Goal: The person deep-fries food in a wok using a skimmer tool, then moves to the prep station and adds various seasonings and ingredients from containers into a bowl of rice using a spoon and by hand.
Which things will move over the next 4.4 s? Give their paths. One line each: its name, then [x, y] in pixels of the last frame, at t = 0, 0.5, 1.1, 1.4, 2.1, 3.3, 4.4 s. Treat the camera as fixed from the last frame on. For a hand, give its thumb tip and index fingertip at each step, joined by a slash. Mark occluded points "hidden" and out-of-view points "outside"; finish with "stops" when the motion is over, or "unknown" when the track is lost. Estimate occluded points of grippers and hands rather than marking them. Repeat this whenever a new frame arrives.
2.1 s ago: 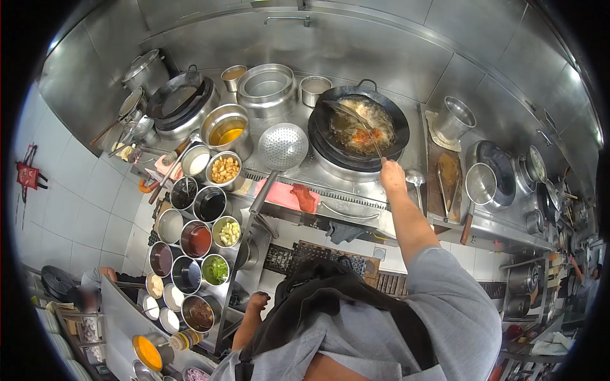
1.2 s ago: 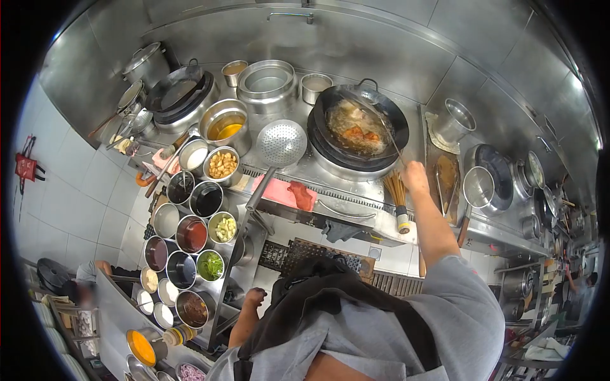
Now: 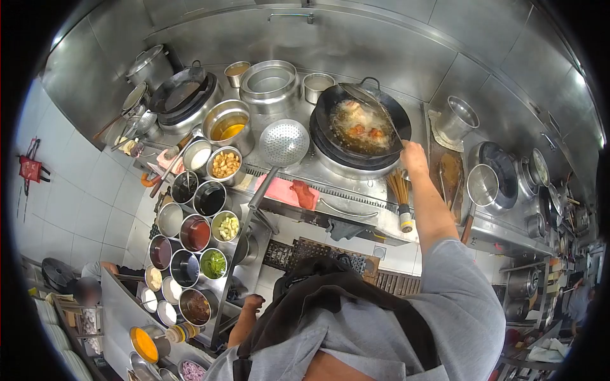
fine-mesh skimmer with metal handle: [365, 98] [370, 104] [362, 116] [359, 112] [402, 104] [430, 117] [401, 116]
left hand: [265, 302]/[266, 301] [268, 296]/[267, 296] [268, 298]/[268, 297] [268, 297]/[269, 295] [262, 299]/[263, 299] [305, 300]/[307, 295] [308, 309]/[310, 304]
right hand: [406, 151]/[404, 143] [411, 168]/[410, 158] [410, 183]/[406, 172] [408, 181]/[406, 170] [422, 161]/[422, 153] [444, 165]/[444, 162] [421, 168]/[419, 167]

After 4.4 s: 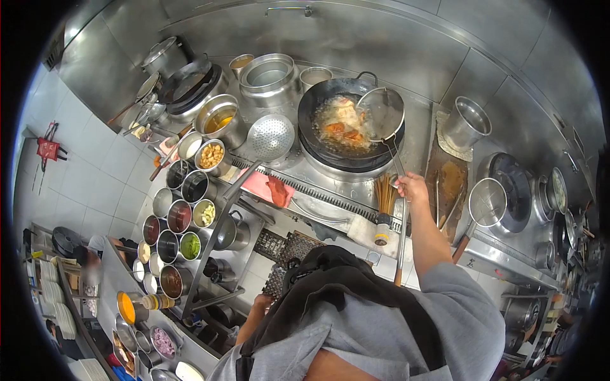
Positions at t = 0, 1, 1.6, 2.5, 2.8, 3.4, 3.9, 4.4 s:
fine-mesh skimmer with metal handle: [381, 115] [372, 94] [362, 107] [377, 111] [376, 101] [333, 122] [359, 85] [375, 107]
left hand: [272, 304]/[275, 299] [272, 291]/[271, 291] [277, 298]/[279, 297] [276, 305]/[280, 301] [280, 286]/[283, 283] [279, 295]/[279, 295] stops
right hand: [400, 176]/[400, 175] [413, 155]/[410, 154] [414, 179]/[410, 173] [427, 156]/[422, 153] [430, 167]/[426, 154] [390, 186]/[386, 175] [406, 162]/[403, 150] [414, 171]/[412, 165]

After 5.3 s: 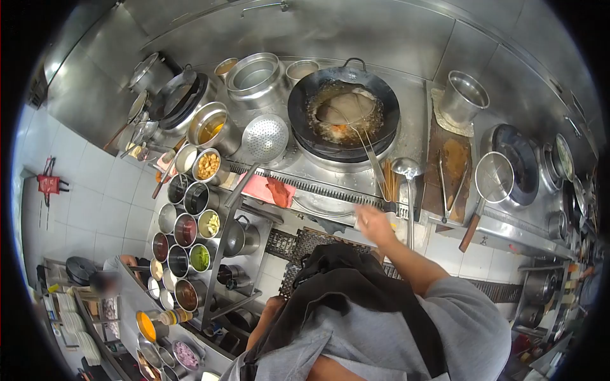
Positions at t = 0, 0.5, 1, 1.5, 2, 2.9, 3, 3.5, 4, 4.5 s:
steel ladle with wooden handle: [411, 189] [411, 189] [411, 189] [410, 194] [436, 134] [245, 75] [242, 73] [318, 34] [424, 124] [417, 178]
left hand: [285, 304]/[286, 304] [260, 272]/[261, 270] [279, 269]/[280, 268] [262, 269]/[261, 268] [276, 275]/[276, 273] [252, 280]/[255, 275] [254, 288]/[256, 283] [248, 261]/[248, 260] [269, 265]/[269, 263] [298, 241]/[298, 239]
right hand: [362, 218]/[357, 206] [379, 274]/[380, 274] [391, 301]/[392, 297] [409, 258]/[415, 252] [420, 196]/[424, 198] [237, 85]/[237, 85] [232, 77]/[233, 77] [306, 40]/[307, 41] [425, 154]/[429, 151] [408, 242]/[419, 228]

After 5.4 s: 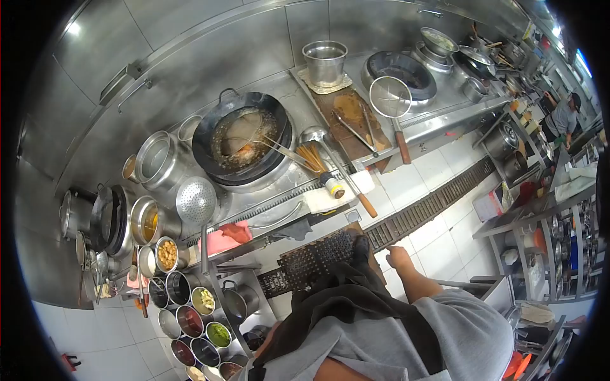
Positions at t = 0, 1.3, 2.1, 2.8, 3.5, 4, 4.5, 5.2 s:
left hand: [286, 324]/[285, 324] [426, 117]/[426, 117] [360, 63]/[361, 63] [340, 56]/[342, 57] [348, 65]/[350, 66] [409, 128]/[406, 129] [437, 252]/[432, 253] [447, 270]/[443, 272]
right hand: [389, 256]/[388, 250] [468, 250]/[468, 248] [476, 169]/[475, 168] [474, 164]/[472, 164] [478, 163]/[476, 163] [473, 151]/[471, 150] [470, 156]/[466, 155] [465, 182]/[459, 182]

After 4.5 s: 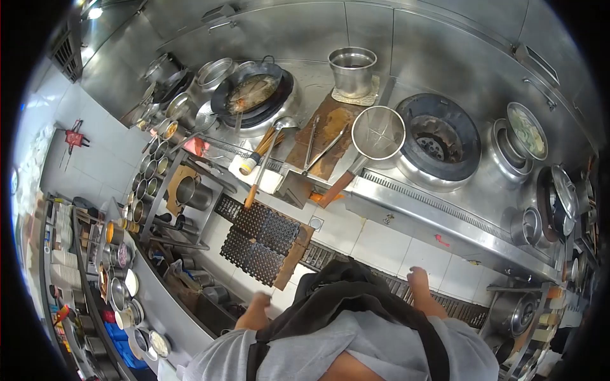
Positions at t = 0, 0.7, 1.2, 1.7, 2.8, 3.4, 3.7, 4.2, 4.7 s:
left hand: [271, 292]/[270, 288] [262, 312]/[263, 311] [200, 328]/[191, 328] [201, 334]/[192, 335] [199, 335]/[192, 336] [199, 335]/[193, 336] [199, 333]/[192, 334] [267, 333]/[269, 331] [262, 333]/[264, 333]
right hand: [411, 277]/[412, 273] [349, 282]/[348, 276] [337, 281]/[335, 275] [344, 288]/[343, 282] unknown

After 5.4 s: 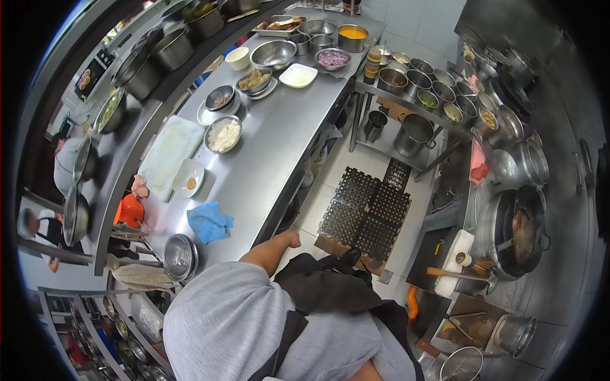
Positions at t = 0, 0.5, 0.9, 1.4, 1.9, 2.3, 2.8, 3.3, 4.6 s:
fine-mesh skimmer with metal handle: [522, 236] [522, 236] [522, 236] [522, 236] [524, 235] [519, 240] [533, 260] [541, 248] [539, 238]
left hand: [298, 243]/[293, 241] [302, 240]/[303, 237] [320, 186]/[324, 186] [359, 154]/[359, 156] [373, 147]/[372, 149] [356, 153]/[357, 154] [388, 156]/[388, 156] [357, 162]/[357, 162] [367, 164]/[365, 163]
right hand: [380, 309]/[382, 305] [409, 243]/[407, 239] [420, 230]/[420, 228] [426, 233]/[423, 236] [491, 242]/[492, 245] [504, 251]/[510, 252] [516, 255]/[518, 257] [523, 251]/[525, 253] [523, 251]/[528, 250]

